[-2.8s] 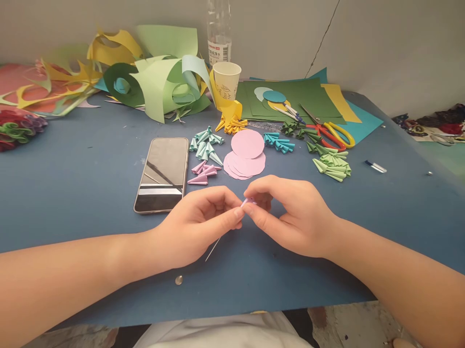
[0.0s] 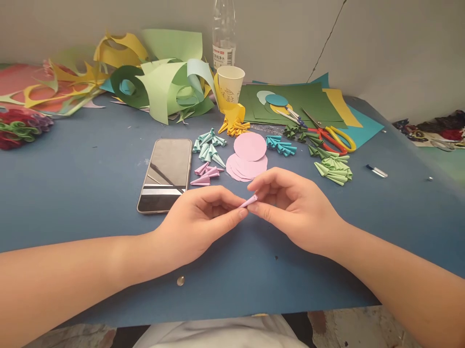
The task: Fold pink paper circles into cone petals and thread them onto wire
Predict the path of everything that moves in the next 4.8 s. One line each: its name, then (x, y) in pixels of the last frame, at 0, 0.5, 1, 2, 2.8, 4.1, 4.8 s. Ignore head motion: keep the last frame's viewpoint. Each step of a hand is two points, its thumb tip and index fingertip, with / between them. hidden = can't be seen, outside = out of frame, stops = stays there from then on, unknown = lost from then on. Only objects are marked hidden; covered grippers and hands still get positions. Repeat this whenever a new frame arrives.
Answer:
right hand: (251, 206)/(250, 194) (246, 208)/(249, 194) (252, 204)/(251, 187) (253, 205)/(252, 213) (254, 204)/(261, 209) (251, 203)/(257, 195) (255, 202)/(257, 205)

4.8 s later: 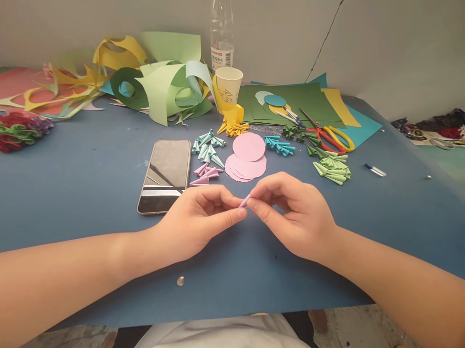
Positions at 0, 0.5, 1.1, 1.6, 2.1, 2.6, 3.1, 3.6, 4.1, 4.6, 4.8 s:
rolled pink paper cone: (246, 201) (246, 203) (246, 196) (248, 202) (252, 203) (209, 191) stops
thin metal needle: hidden hidden hidden hidden hidden (259, 235) (259, 240) (259, 241) (243, 201) (247, 206) (248, 208)
pink paper circle: (248, 147) (248, 147) (248, 147) (248, 147) (248, 147) (248, 147) (245, 147) (239, 159) (241, 152) (240, 162) (246, 155)
left hand: (253, 219)/(240, 215) (252, 220)/(246, 217) (246, 207)/(247, 210) (250, 211)/(251, 213) (247, 213)/(249, 223) (252, 241)/(253, 250) (251, 247)/(254, 254) (250, 248)/(255, 257) (235, 208)/(246, 186) (231, 195)/(224, 164) (235, 203)/(235, 173)
right hand: (253, 202)/(256, 205) (253, 207)/(258, 209) (252, 201)/(246, 192) (251, 205)/(254, 207) (259, 197)/(266, 198) (233, 198)/(224, 177) (253, 171)/(254, 163) (246, 176)/(249, 164) (258, 157)/(249, 155) (264, 171)/(254, 172) (266, 168)/(257, 172)

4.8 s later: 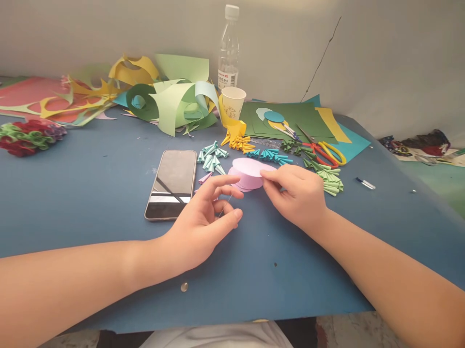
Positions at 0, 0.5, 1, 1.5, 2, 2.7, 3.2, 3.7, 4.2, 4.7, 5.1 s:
pink paper circle: (250, 167) (246, 172) (249, 170) (251, 165) (242, 192) (251, 187) (246, 191) (246, 200) stops
left hand: (240, 210)/(241, 183) (249, 244)/(257, 244) (248, 243)/(255, 244) (241, 214)/(242, 184) (237, 207)/(247, 204) (243, 206)/(244, 207) (243, 207)/(237, 214) (246, 212)/(238, 220) (247, 211)/(231, 204) (249, 218)/(241, 198) (248, 214)/(237, 193)
right hand: (268, 179)/(259, 183) (254, 183)/(260, 190) (256, 178)/(260, 188) (267, 181)/(266, 182) (266, 201)/(256, 199) (252, 209)/(251, 212) (247, 207)/(255, 214) (247, 215)/(261, 220) (247, 215)/(269, 215) (253, 214)/(279, 202) (247, 215)/(263, 194)

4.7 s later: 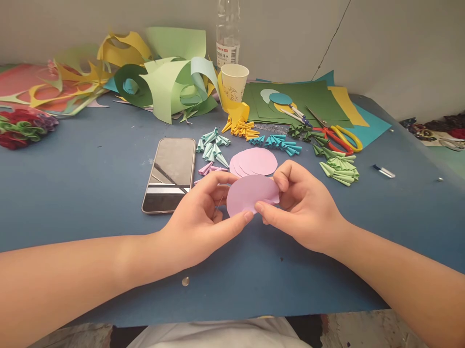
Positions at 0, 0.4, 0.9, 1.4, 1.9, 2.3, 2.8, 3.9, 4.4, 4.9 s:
pink paper circle: (252, 195) (250, 192) (252, 194) (246, 190) (245, 184) (248, 198) (248, 206) (235, 200) stops
left hand: (253, 212)/(244, 189) (252, 208)/(239, 183) (255, 213)/(244, 181) (251, 203)/(241, 178) (250, 201)/(238, 180) (256, 214)/(248, 190) (254, 217)/(253, 224) (257, 214)/(245, 226) (250, 209)/(232, 230) (252, 209)/(237, 228)
right hand: (258, 207)/(287, 194) (251, 208)/(269, 184) (254, 214)/(261, 165) (265, 195)/(272, 156) (260, 208)/(260, 204) (261, 217)/(263, 220) (267, 217)/(269, 225) (262, 213)/(261, 222) (262, 212)/(256, 223) (260, 213)/(261, 222)

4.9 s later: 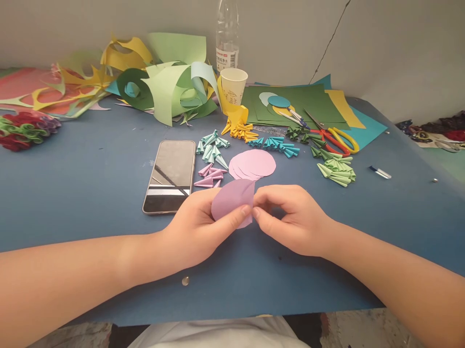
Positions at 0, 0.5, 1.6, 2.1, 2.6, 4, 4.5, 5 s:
pink paper circle: (234, 202) (242, 219) (240, 216) (245, 209) (257, 215) (264, 220) (264, 215) (260, 209)
left hand: (250, 209)/(236, 228) (252, 218)/(239, 234) (243, 195)/(234, 216) (244, 195)/(241, 214) (250, 210)/(238, 238) (245, 215)/(254, 205) (248, 216)/(246, 227) (251, 211)/(240, 209)
right hand: (258, 213)/(259, 222) (267, 222)/(276, 230) (273, 209)/(283, 217) (256, 206)/(276, 219) (253, 204)/(261, 213) (252, 204)/(265, 211) (253, 203)/(266, 212) (256, 196)/(268, 206)

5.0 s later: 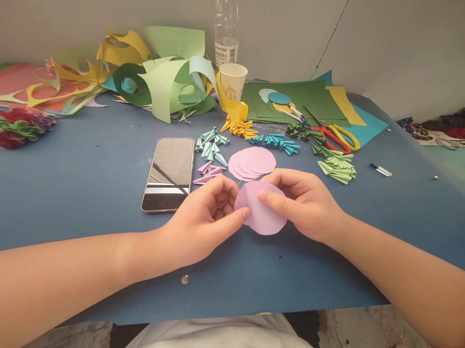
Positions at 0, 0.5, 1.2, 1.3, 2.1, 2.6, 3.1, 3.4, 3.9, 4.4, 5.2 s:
thin metal needle: hidden hidden (238, 183) (238, 183) hidden hidden (242, 187) (242, 187) (245, 190) (246, 192) (248, 195)
pink paper circle: (261, 207) (260, 206) (259, 207) (259, 207) (258, 209) (257, 208) (258, 209) (258, 211) (259, 215) (258, 216) (256, 220)
left hand: (251, 208)/(240, 207) (251, 206)/(241, 221) (251, 206)/(247, 212) (251, 208)/(247, 214) (243, 200)/(246, 205) (243, 203)/(248, 209) (248, 205)/(249, 214) (247, 205)/(248, 215) (246, 212)/(249, 222) (244, 218)/(246, 225) (244, 224)/(245, 232)
right hand: (256, 193)/(269, 204) (257, 195)/(266, 200) (253, 205)/(253, 203) (253, 206)/(253, 204) (260, 202)/(246, 204) (267, 207)/(247, 209) (258, 205)/(243, 209) (257, 206)/(244, 210) (256, 214)/(247, 216) (254, 218)/(250, 220) (253, 229)/(249, 228)

